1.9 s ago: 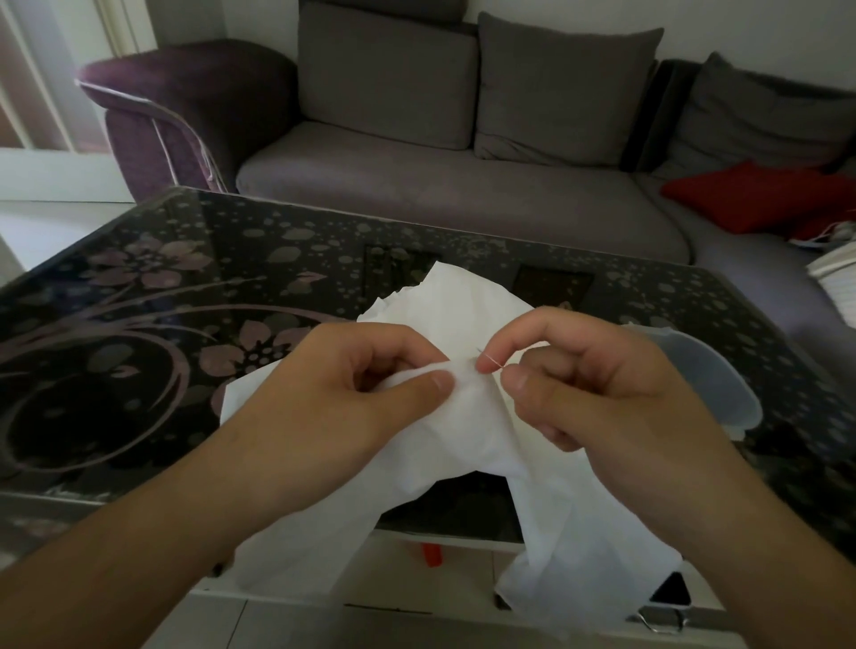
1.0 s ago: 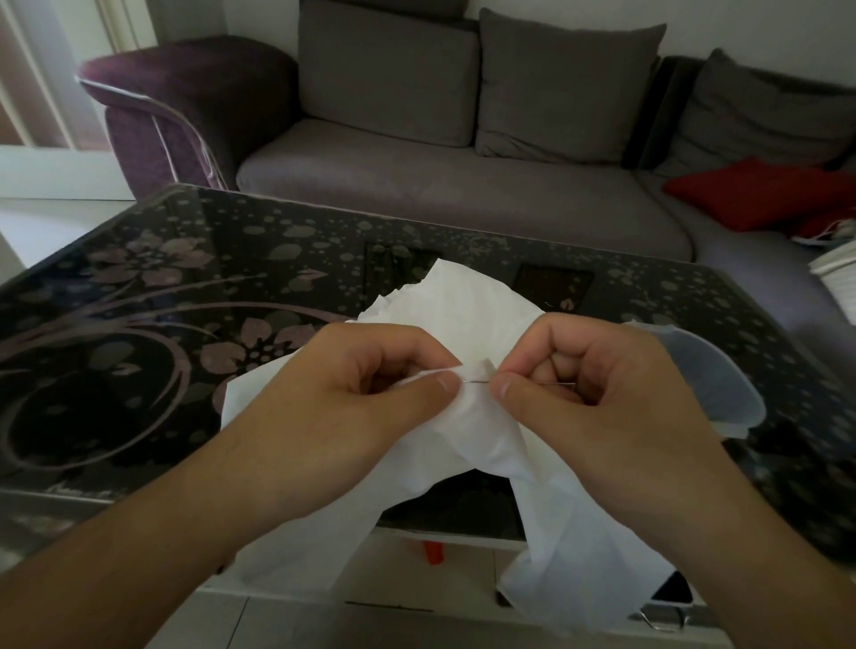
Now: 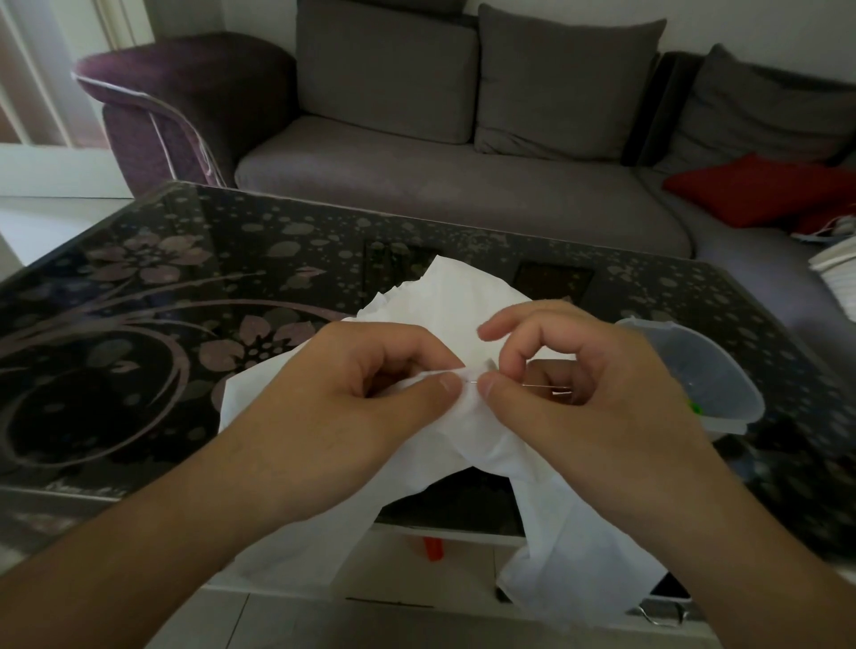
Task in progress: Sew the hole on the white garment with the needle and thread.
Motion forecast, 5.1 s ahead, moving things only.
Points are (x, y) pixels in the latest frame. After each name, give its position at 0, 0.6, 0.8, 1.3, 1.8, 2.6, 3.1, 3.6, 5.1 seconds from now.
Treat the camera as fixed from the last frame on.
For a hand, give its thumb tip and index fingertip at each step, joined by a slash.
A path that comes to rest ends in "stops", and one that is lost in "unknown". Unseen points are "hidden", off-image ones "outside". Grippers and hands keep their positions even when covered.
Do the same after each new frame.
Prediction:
sewing needle with white thread: (484, 383) (482, 383) (485, 381) (482, 379) (481, 382) (483, 379) (481, 381) (473, 381) (469, 393)
left hand: (456, 378)/(481, 394) (454, 379)/(468, 400) (455, 382)/(467, 402) (456, 378)/(465, 404) (460, 384)/(468, 410) (454, 375)/(460, 406) (463, 379)/(472, 408) (463, 381)/(477, 407) (455, 387)/(471, 416)
right hand: (476, 375)/(493, 386) (481, 377)/(491, 390) (481, 374)/(494, 387) (474, 376)/(495, 385) (471, 383)/(493, 391) (478, 406)/(502, 397) (475, 404)/(506, 402) (470, 389)/(483, 402) (470, 403)/(459, 364)

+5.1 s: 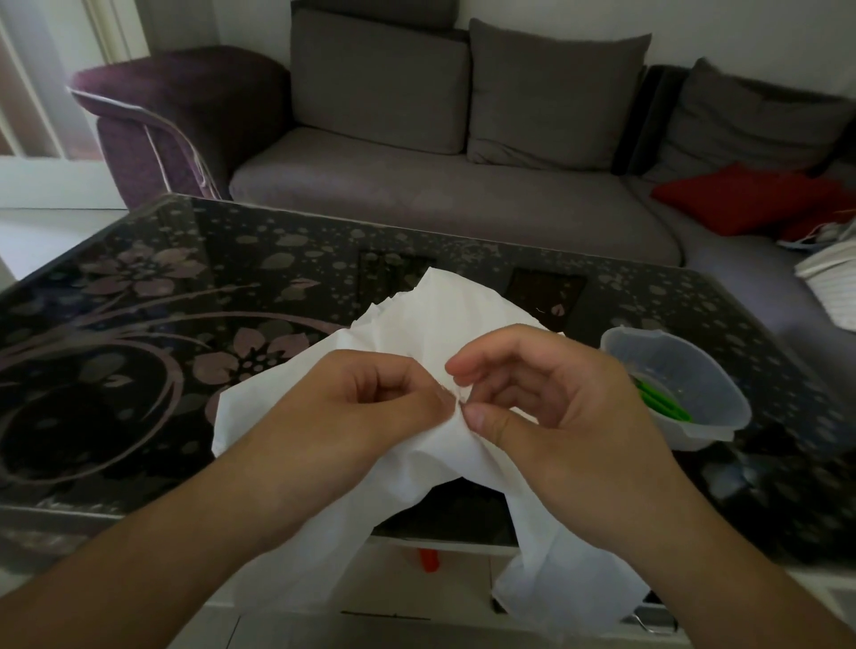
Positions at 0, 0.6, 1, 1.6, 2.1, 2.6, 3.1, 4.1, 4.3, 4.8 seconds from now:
sewing needle with white thread: (461, 401) (479, 388) (545, 298) (531, 387) (583, 344) (508, 394) (563, 359) (567, 353) (584, 356) (503, 403)
left hand: (447, 395)/(464, 424) (451, 397)/(463, 428) (446, 385)/(451, 417) (455, 392)/(468, 386) (456, 398)/(469, 414) (455, 402)/(468, 417) (453, 402)/(463, 419) (448, 401)/(459, 418) (449, 398)/(459, 417) (451, 405)/(465, 423)
right hand: (463, 411)/(451, 374) (493, 372)/(473, 375) (538, 330)/(523, 339) (478, 386)/(490, 408) (536, 340)/(544, 360) (460, 403)/(454, 396) (527, 362)/(531, 381) (532, 358)/(540, 376) (547, 353)/(548, 355) (448, 408)/(454, 417)

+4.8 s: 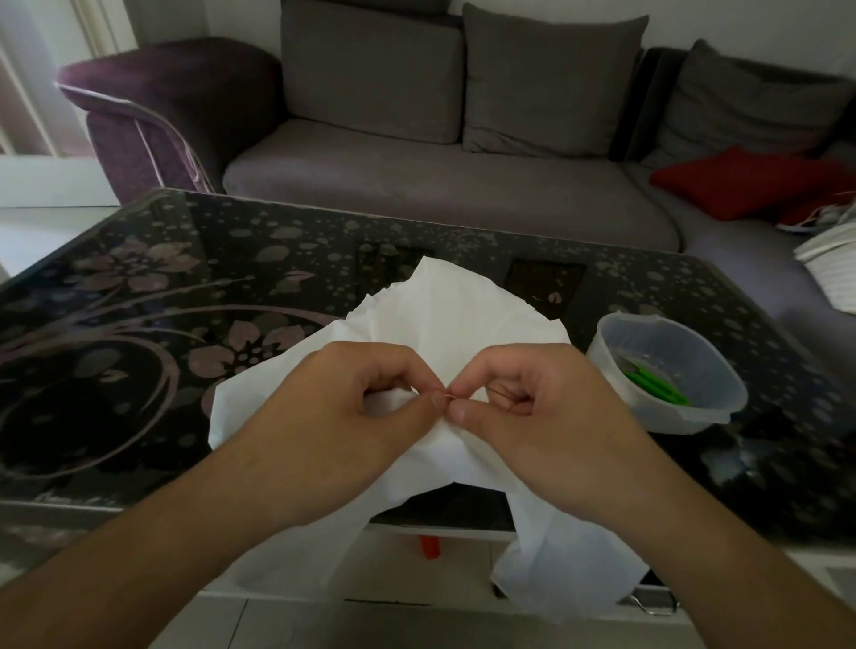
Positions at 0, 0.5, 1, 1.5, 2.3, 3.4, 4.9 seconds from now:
white garment: (443, 426) (442, 426) (439, 426) (437, 411) (451, 450) (441, 404) (438, 404)
sewing needle with white thread: (496, 392) (518, 369) (537, 352) (529, 305) (516, 379) (589, 239) (479, 348)
left hand: (444, 395)/(458, 413) (443, 386)/(450, 390) (439, 407)/(446, 419) (413, 359)/(430, 367) (438, 387)/(469, 389) (475, 303)/(500, 323) (447, 330)/(489, 347)
right hand: (441, 398)/(447, 407) (481, 376)/(488, 397) (493, 362)/(498, 379) (521, 336)/(480, 328) (448, 374)/(454, 386) (506, 282)/(493, 293) (486, 345)/(477, 376)

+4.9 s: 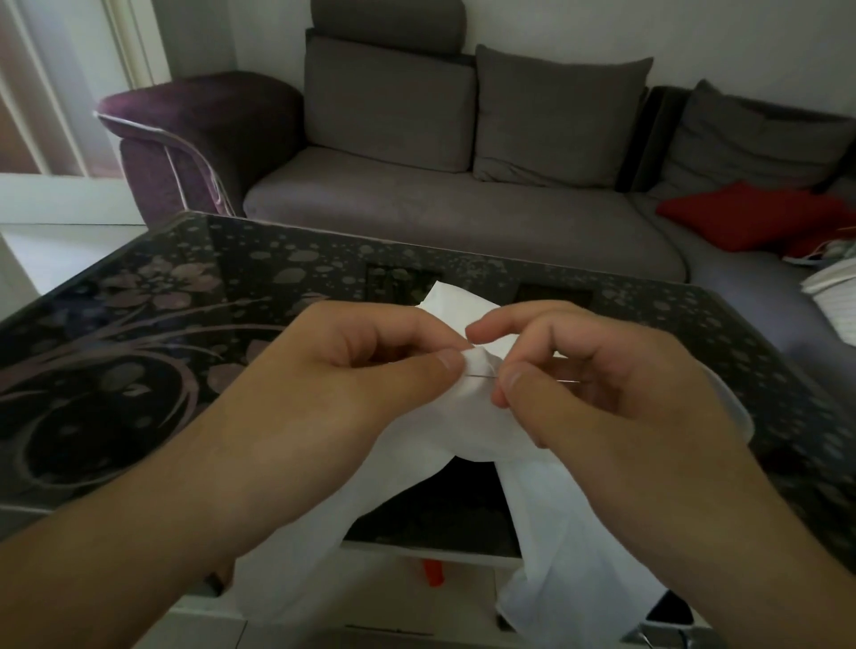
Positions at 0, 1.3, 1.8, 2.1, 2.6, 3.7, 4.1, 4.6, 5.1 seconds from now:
white garment: (452, 428) (452, 443) (452, 444) (453, 444) (456, 446) stops
sewing needle with white thread: (491, 377) (501, 385) (507, 390) (501, 387) (499, 389) (495, 387) stops
left hand: (461, 359)/(500, 377) (478, 376)/(494, 393) (472, 374)/(487, 394) (477, 378)/(490, 400) (483, 386)/(491, 405) (471, 383)/(480, 405) (473, 381)/(480, 403) (469, 385)/(485, 405) (483, 390)/(497, 420)
right hand: (497, 375)/(489, 403) (505, 396)/(499, 400) (502, 401)/(504, 408) (509, 397)/(507, 402) (506, 396)/(514, 409) (498, 390)/(501, 408) (501, 393)/(501, 414) (492, 396)/(498, 412) (508, 405)/(500, 417)

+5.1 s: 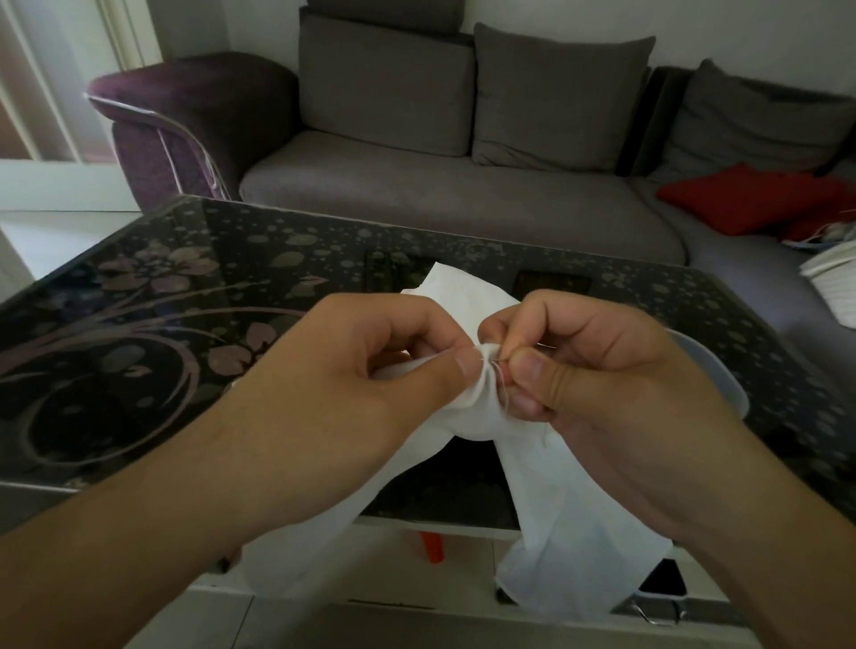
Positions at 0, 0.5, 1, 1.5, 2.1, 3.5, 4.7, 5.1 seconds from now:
sewing needle with white thread: (492, 360) (488, 365) (489, 359) (477, 356) (474, 365) (566, 348) (595, 330) (530, 368)
left hand: (484, 358)/(497, 386) (477, 360)/(492, 381) (470, 351)/(489, 373) (475, 362)/(499, 391) (487, 377)/(493, 396) (456, 366)/(484, 347) (463, 373)/(476, 385) (469, 374)/(479, 389)
right hand: (508, 373)/(501, 384) (493, 358)/(481, 369) (505, 366)/(491, 371) (494, 367)/(490, 352) (479, 369)/(469, 358) (509, 346)/(525, 369) (547, 334)/(543, 342) (465, 379)/(472, 375)

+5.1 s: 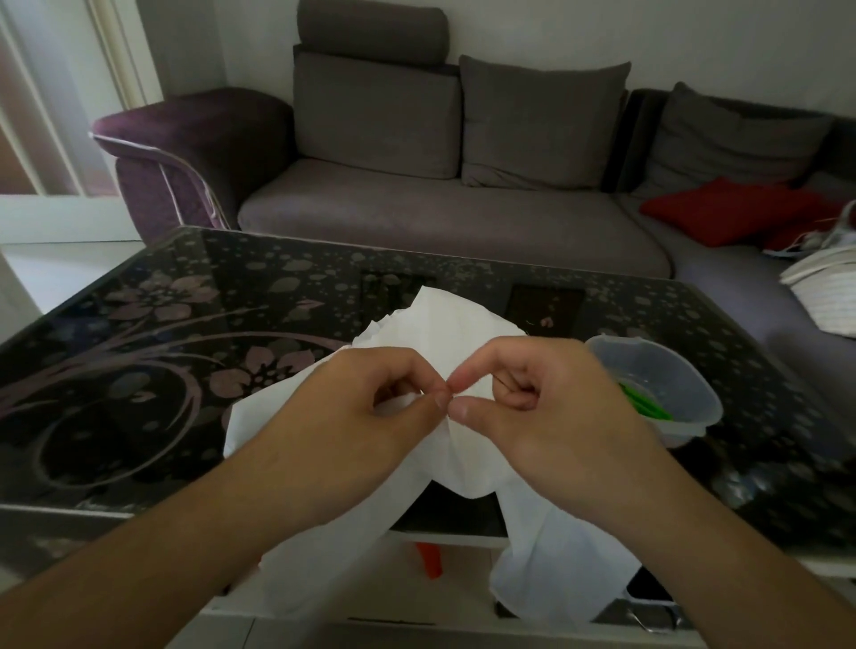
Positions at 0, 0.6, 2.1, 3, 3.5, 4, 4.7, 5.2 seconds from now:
sewing needle with white thread: (502, 384) (526, 368) (581, 340) (494, 390) (511, 374) (507, 371) (489, 367) (460, 392)
left hand: (449, 392)/(458, 405) (444, 388)/(454, 400) (436, 383)/(455, 392) (437, 397)/(473, 371) (437, 387)/(441, 401) (445, 400)/(437, 414) (430, 390)/(443, 414) (431, 387)/(445, 411)
right hand: (444, 396)/(450, 392) (479, 371)/(488, 347) (550, 340)/(548, 351) (445, 382)/(436, 381) (458, 379)/(464, 390) (457, 385)/(459, 391) (497, 383)/(488, 383) (462, 389)/(464, 395)

